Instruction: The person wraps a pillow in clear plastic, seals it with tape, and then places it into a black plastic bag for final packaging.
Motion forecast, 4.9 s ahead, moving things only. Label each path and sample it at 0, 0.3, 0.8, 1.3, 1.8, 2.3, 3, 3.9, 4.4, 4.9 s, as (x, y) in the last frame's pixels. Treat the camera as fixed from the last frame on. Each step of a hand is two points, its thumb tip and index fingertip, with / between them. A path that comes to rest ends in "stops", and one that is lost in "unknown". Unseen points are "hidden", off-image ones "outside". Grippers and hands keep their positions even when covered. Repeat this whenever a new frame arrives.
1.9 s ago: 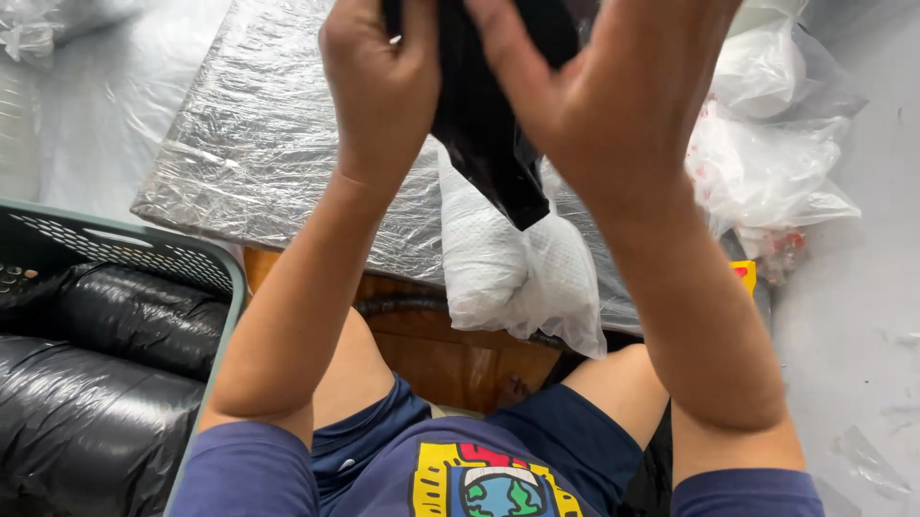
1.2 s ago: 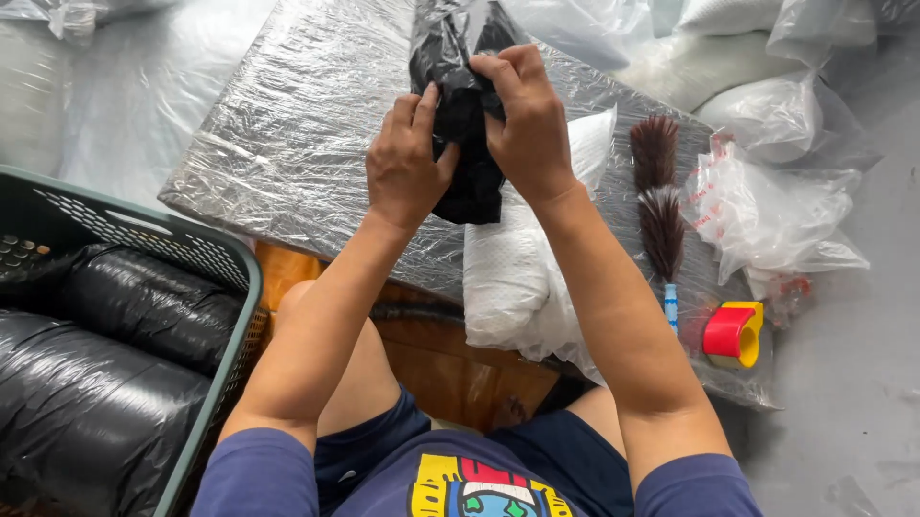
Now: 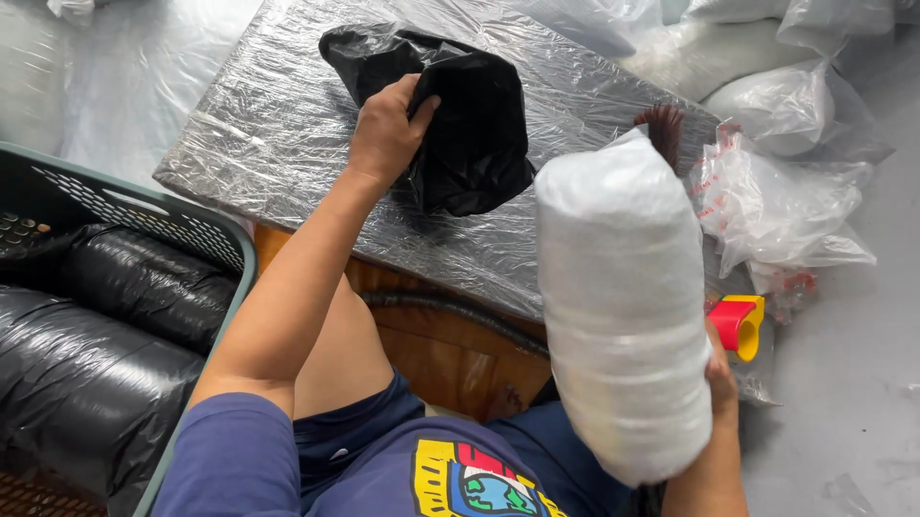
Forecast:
white rolled pillow in clear plastic: (625, 309) (515, 355) (490, 300) (486, 278) (536, 227) (546, 268) (528, 288) (524, 285) (536, 264) (519, 243)
black plastic bag: (446, 115) (457, 121) (424, 113) (465, 72) (618, 72) (670, 98) (599, 136) (585, 148) (549, 159) (553, 147)
left hand: (434, 102)/(434, 84) (446, 136)/(446, 113) (414, 176)/(418, 148) (428, 174)/(433, 146) (507, 166)/(479, 139) (553, 235)/(523, 115) (506, 276)/(487, 176) (512, 255)/(478, 175) (505, 254)/(467, 198) (520, 268)/(460, 196)
right hand: (659, 348)/(633, 284) (627, 407)/(567, 311) (562, 335)/(546, 248) (518, 318)/(556, 244) (497, 269)/(600, 232) (638, 267)/(698, 198) (556, 276)/(584, 228) (574, 254)/(576, 223) (605, 238)/(556, 242) (571, 245)/(584, 231)

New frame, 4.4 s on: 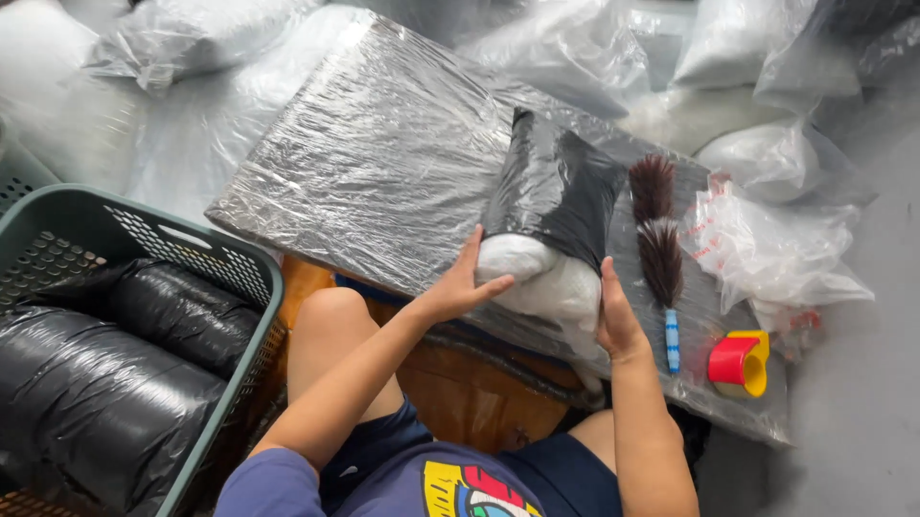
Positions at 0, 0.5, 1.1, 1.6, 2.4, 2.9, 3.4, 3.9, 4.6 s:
white rolled pillow in clear plastic: (543, 280) (528, 260) (519, 257) (526, 262) (536, 264) (494, 251) (475, 264) (497, 276) (503, 280)
black plastic bag: (553, 187) (559, 174) (553, 175) (555, 178) (560, 180) (548, 159) (514, 160) (503, 164) (517, 186)
left hand: (514, 271)/(480, 224) (529, 284)/(473, 219) (535, 291)/(467, 227) (535, 290)/(488, 231) (527, 289)/(485, 224) (509, 281)/(468, 271) (463, 276)/(474, 274) (480, 248)/(440, 195) (476, 243)/(435, 225)
right hand: (609, 258)/(563, 264) (577, 264)/(590, 253) (569, 269)/(583, 240) (567, 258)/(565, 243) (610, 243)/(615, 243) (519, 233)/(559, 202) (489, 260)/(510, 222) (493, 266)/(539, 223) (514, 268)/(559, 244)

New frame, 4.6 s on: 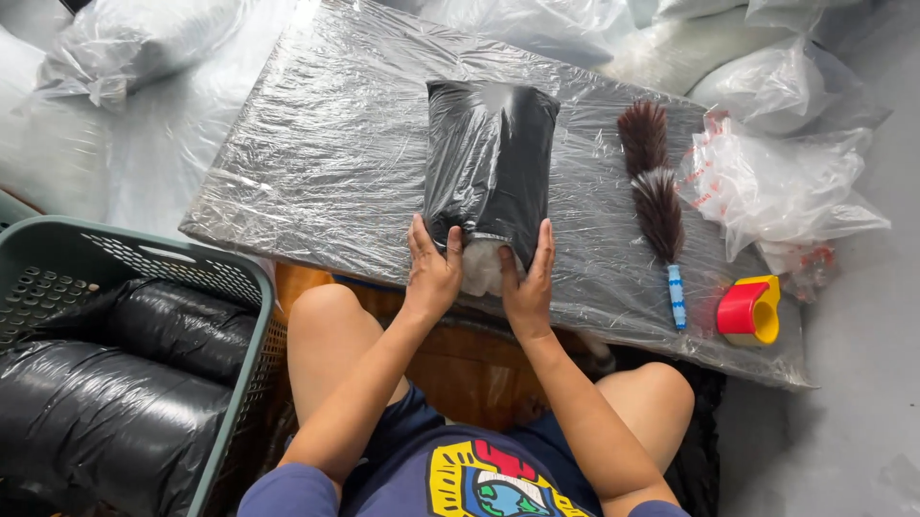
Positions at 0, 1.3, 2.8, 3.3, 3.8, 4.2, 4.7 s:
white rolled pillow in clear plastic: (483, 266) (469, 263) (410, 207) stops
black plastic bag: (489, 165) (521, 154) (601, 241) stops
black plastic bag: hidden hidden outside outside outside (780, 424) (654, 339)
left hand: (457, 228)/(418, 213) (522, 263)/(472, 209) unknown
right hand: (500, 250)/(544, 219) (492, 275)/(526, 246) (620, 444)/(622, 447) (666, 489)/(678, 499) outside (808, 474)/(848, 454) (660, 426)/(660, 356)

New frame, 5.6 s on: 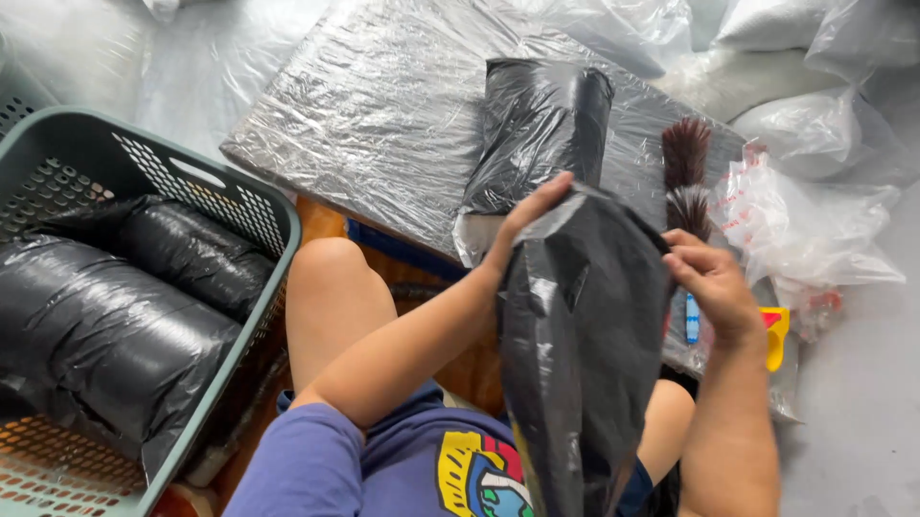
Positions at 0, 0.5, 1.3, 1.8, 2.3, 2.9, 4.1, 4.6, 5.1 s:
white rolled pillow in clear plastic: (482, 234) (482, 234) hidden hidden hidden (643, 94) (604, 162) hidden hidden
black plastic bag: (543, 129) (543, 129) (543, 129) (543, 129) (512, 90) (567, 80) (565, 153) stops
black plastic bag: (582, 345) (515, 385) (517, 287) (508, 286) (560, 223) (570, 262) (548, 238) (516, 289) (516, 287)
left hand: (565, 193)/(587, 175) (486, 262)/(496, 259) (483, 174)/(469, 186) (479, 181)/(454, 213) (505, 127)/(518, 133) (510, 126)/(511, 134) (492, 150)/(495, 153) (475, 237)/(481, 235) (474, 235)/(479, 233)
right hand: (687, 262)/(674, 258) (606, 309)/(589, 302) (592, 201)/(586, 217) (600, 195)/(585, 217) (646, 202)/(620, 206) (680, 208)/(653, 193) (671, 225)/(667, 224) (651, 265)/(650, 258) (569, 322)/(595, 304)

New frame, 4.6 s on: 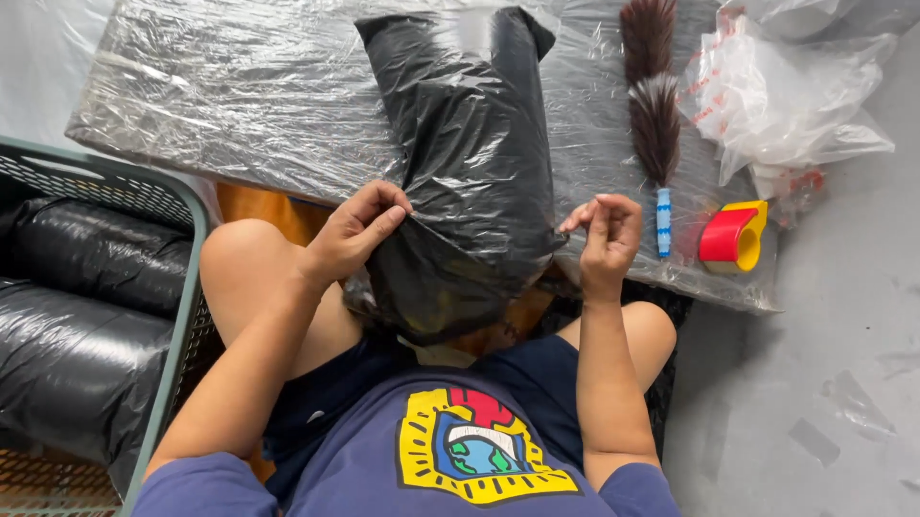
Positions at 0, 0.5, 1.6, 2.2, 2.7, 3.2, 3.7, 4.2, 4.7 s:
black plastic bag: (463, 122) (463, 122) (463, 122) (463, 122) (445, 111) (445, 122) (457, 122) (463, 109) (456, 87)
black plastic bag: (446, 280) (442, 281) (468, 282) (468, 283) (465, 288) (468, 296) (468, 289) (470, 279) (467, 270)
left hand: (401, 214)/(409, 209) (401, 211)/(407, 207) (408, 212)/(401, 208) (405, 207)/(394, 229) (375, 208)/(386, 213) (394, 223)/(395, 232) (399, 224)/(405, 240) (402, 213)/(419, 225) (393, 189)/(408, 201)
right hand: (604, 209)/(602, 202) (523, 286)/(550, 261) (550, 213)/(550, 212) (554, 210)/(545, 230) (552, 195)/(536, 211) (559, 236)/(546, 245) (579, 253)/(566, 260) (582, 265)/(570, 269) (557, 218)/(545, 221)

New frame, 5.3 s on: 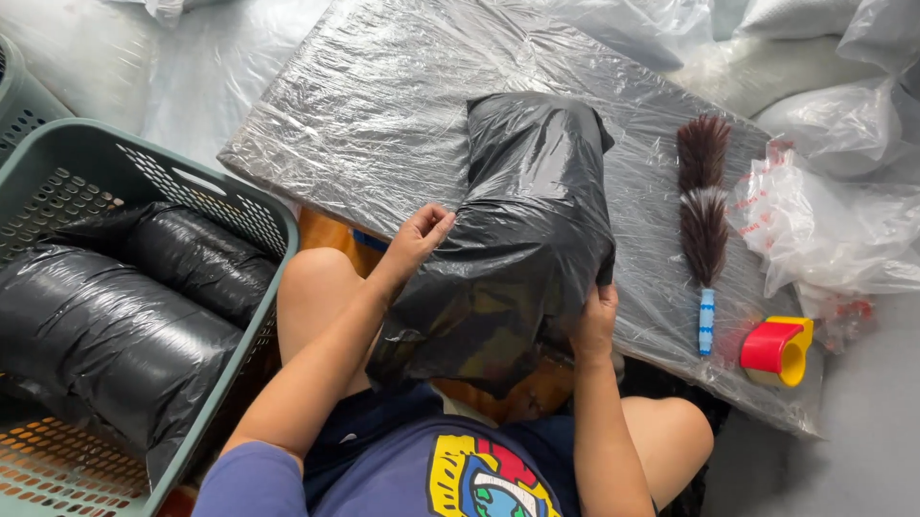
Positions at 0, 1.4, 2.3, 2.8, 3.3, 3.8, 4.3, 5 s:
black plastic bag: (535, 155) (523, 164) (523, 152) (513, 249) (513, 244) (505, 244) (501, 238) (534, 266)
black plastic bag: (496, 294) (479, 320) (486, 312) (673, 113) (665, 115) (682, 103) (678, 99) (564, 109)
left hand: (451, 216)/(451, 224) (490, 241)/(481, 236) (472, 208)/(460, 223) (501, 114)/(512, 105) (545, 175)/(515, 89) (528, 177)/(513, 95) (501, 202)/(492, 125) (520, 181)/(497, 207)
right hand: (590, 272)/(587, 268) (595, 253)/(591, 249) (595, 237)/(573, 236) (647, 189)/(639, 194) (641, 201)/(648, 163) (620, 214)/(633, 171) (605, 219)/(616, 178) (614, 190)/(600, 201)

